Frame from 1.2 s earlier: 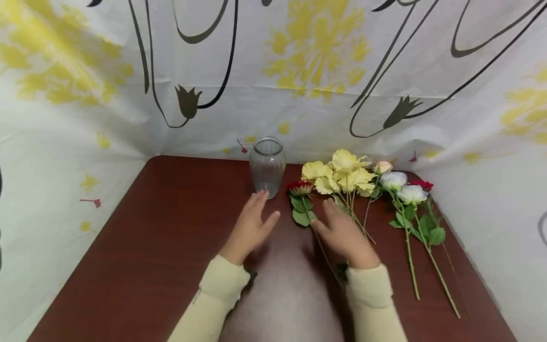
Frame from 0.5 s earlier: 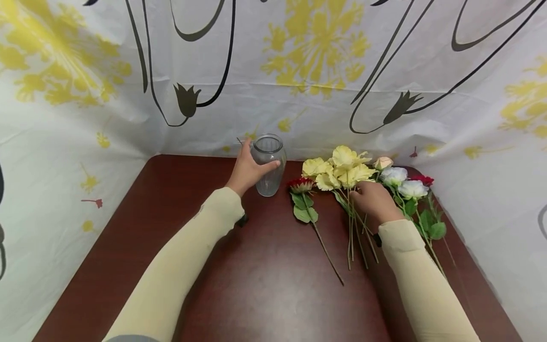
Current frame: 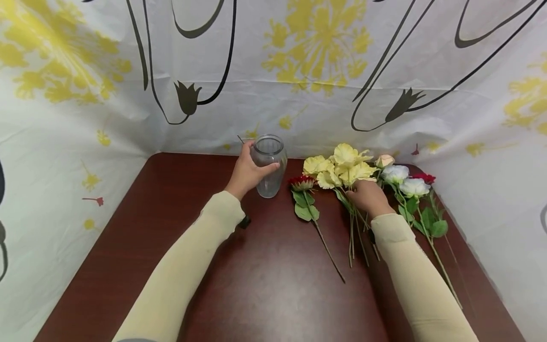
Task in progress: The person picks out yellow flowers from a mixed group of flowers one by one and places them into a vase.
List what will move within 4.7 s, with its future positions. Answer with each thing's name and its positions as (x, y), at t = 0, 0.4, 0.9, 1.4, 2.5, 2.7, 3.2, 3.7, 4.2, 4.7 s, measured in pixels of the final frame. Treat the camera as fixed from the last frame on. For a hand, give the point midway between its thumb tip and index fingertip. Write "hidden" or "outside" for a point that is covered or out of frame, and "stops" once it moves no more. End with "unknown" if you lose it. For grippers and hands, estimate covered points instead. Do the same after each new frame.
clear glass vase: (269, 166) (265, 177) (261, 191) (255, 194) stops
yellow flower: (346, 156) (346, 156) (343, 156) (341, 146) (372, 119) (390, 119) (423, 133) (420, 147) (376, 147) (354, 138)
left hand: (271, 152) (265, 164) (264, 179) (258, 184) stops
right hand: (357, 196) (357, 195) (357, 196) (355, 186) (351, 165) (354, 163) (355, 160) (349, 159) (313, 165) (296, 165)

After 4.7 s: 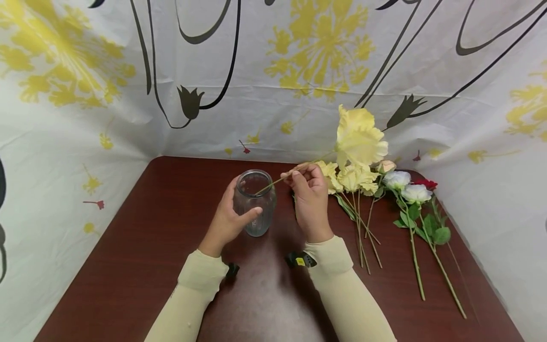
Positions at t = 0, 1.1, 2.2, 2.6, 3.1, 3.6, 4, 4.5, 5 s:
yellow flower: (356, 143) (299, 135) stops
yellow flower: (356, 179) (356, 179) (356, 178) (358, 176) (385, 158) (389, 150) (415, 148) (426, 161) (419, 163)
right hand: (298, 169) (318, 189) (362, 200) (363, 200) (370, 190) (361, 184) (361, 175) (367, 169) (356, 164)

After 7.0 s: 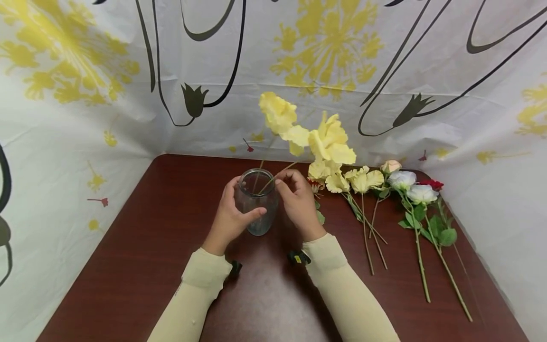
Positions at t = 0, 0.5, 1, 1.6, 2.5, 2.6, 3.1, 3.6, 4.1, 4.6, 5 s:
yellow flower: (329, 145) (318, 141) stops
yellow flower with leaf: (365, 180) (365, 180) (365, 180) (364, 181) (372, 161) (372, 161) (373, 165) (367, 174) (364, 182) (364, 184) (361, 181)
right hand: (283, 178) (312, 191) (358, 195) (367, 206) (372, 188) (372, 188) (373, 191) (369, 199) (368, 210) stops

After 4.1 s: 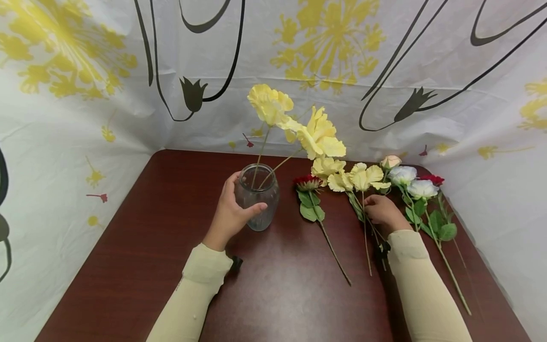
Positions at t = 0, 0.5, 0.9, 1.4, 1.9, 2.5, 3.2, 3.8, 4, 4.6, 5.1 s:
yellow flower with leaf: (367, 178) (367, 179) (365, 176) (366, 179) (366, 169) (387, 151) (407, 156) (433, 145) (428, 143) (401, 142) (335, 152)
right hand: (369, 206) (368, 208) (371, 209) (364, 207) (362, 196) (368, 178) (375, 172) (384, 154) (376, 150) (351, 151) (297, 168)

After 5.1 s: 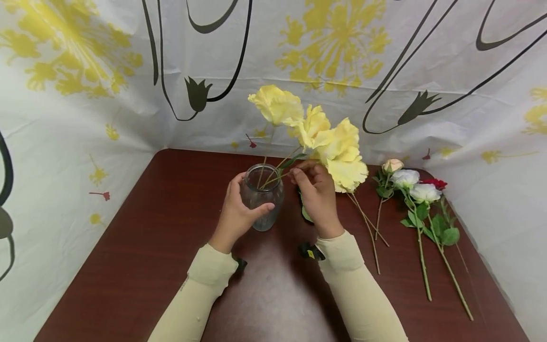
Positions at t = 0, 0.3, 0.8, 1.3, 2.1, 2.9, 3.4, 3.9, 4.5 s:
yellow flower with leaf: (340, 154) (330, 162) (312, 167) stops
yellow flower: (342, 182) (342, 182) (342, 182) (342, 182) (347, 181) (358, 162) (368, 156) (372, 157) (402, 156)
right hand: (300, 169) (290, 171) (304, 174) (356, 191) (363, 203) (363, 189) (362, 182) (358, 183) (373, 177)

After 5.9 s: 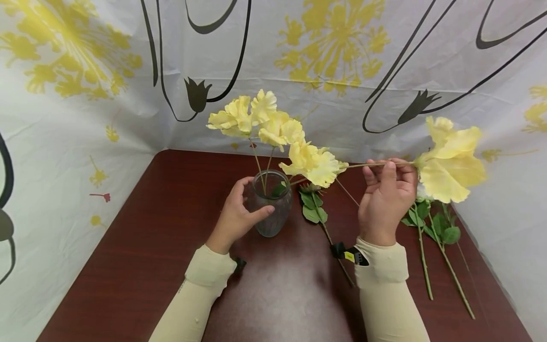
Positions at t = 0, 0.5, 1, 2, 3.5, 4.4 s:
yellow flower: (448, 162) (388, 163) (349, 156) (321, 159) stops
yellow flower: hidden hidden hidden hidden (352, 157) (388, 135)
right hand: (395, 160) (346, 164) (316, 166) (338, 194) (358, 189) (364, 174)

